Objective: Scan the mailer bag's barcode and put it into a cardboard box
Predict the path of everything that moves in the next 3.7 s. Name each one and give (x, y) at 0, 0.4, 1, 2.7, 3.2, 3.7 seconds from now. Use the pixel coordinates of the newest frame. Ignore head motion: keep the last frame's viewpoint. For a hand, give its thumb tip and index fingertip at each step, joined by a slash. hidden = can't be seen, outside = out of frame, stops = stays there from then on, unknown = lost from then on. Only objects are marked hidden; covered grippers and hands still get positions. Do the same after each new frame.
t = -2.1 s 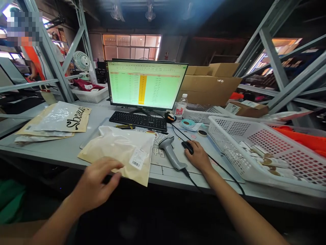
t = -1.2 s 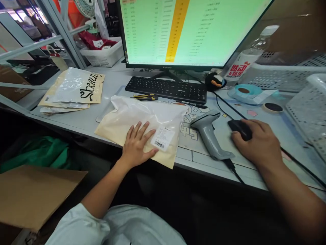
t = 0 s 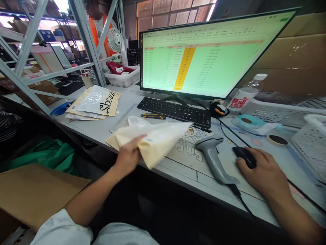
yellow and white mailer bag: (149, 138) (132, 118) (138, 139) (141, 140) stops
left hand: (138, 144)/(144, 135) (125, 127)/(128, 116) (159, 148)/(161, 135) (320, 218)/(318, 199) outside/(293, 169) outside/(296, 184)
right hand: (237, 154)/(243, 146) (239, 155)/(243, 146) (242, 155)/(244, 146) stops

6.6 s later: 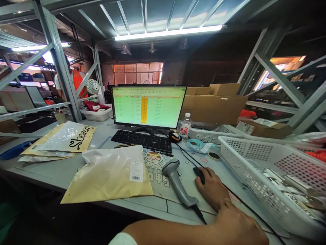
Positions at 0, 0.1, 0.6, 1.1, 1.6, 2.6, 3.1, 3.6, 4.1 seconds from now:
gray barcode scanner: (177, 182) (177, 182) (177, 182) (174, 175) (172, 178) (167, 174) (170, 181) stops
left hand: (246, 231)/(247, 221) (249, 232)/(247, 219) (158, 231)/(163, 222) (149, 223)/(146, 194) (148, 223)/(147, 195) (150, 223)/(149, 195) (149, 222)/(149, 195) (146, 215)/(147, 195) (146, 214)/(146, 195)
right hand: (199, 175)/(198, 168) (199, 176)/(198, 169) (193, 172)/(195, 164) (170, 182)/(178, 174) (163, 176)/(170, 186) (168, 180)/(172, 168) (199, 175)/(201, 166) (196, 172)/(197, 164) (150, 146)/(152, 145)

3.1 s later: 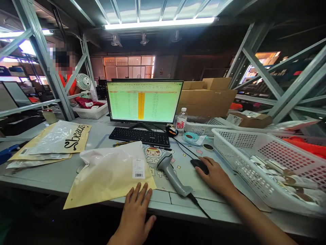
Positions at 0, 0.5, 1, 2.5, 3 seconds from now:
gray barcode scanner: (172, 175) (172, 175) (172, 175) (160, 187) (164, 171)
left hand: (155, 214)/(153, 189) (152, 209)/(151, 189) stops
right hand: (198, 166)/(198, 158) (195, 164)/(195, 156) (150, 141)/(151, 140) (156, 198)/(168, 202) (160, 177)/(164, 175)

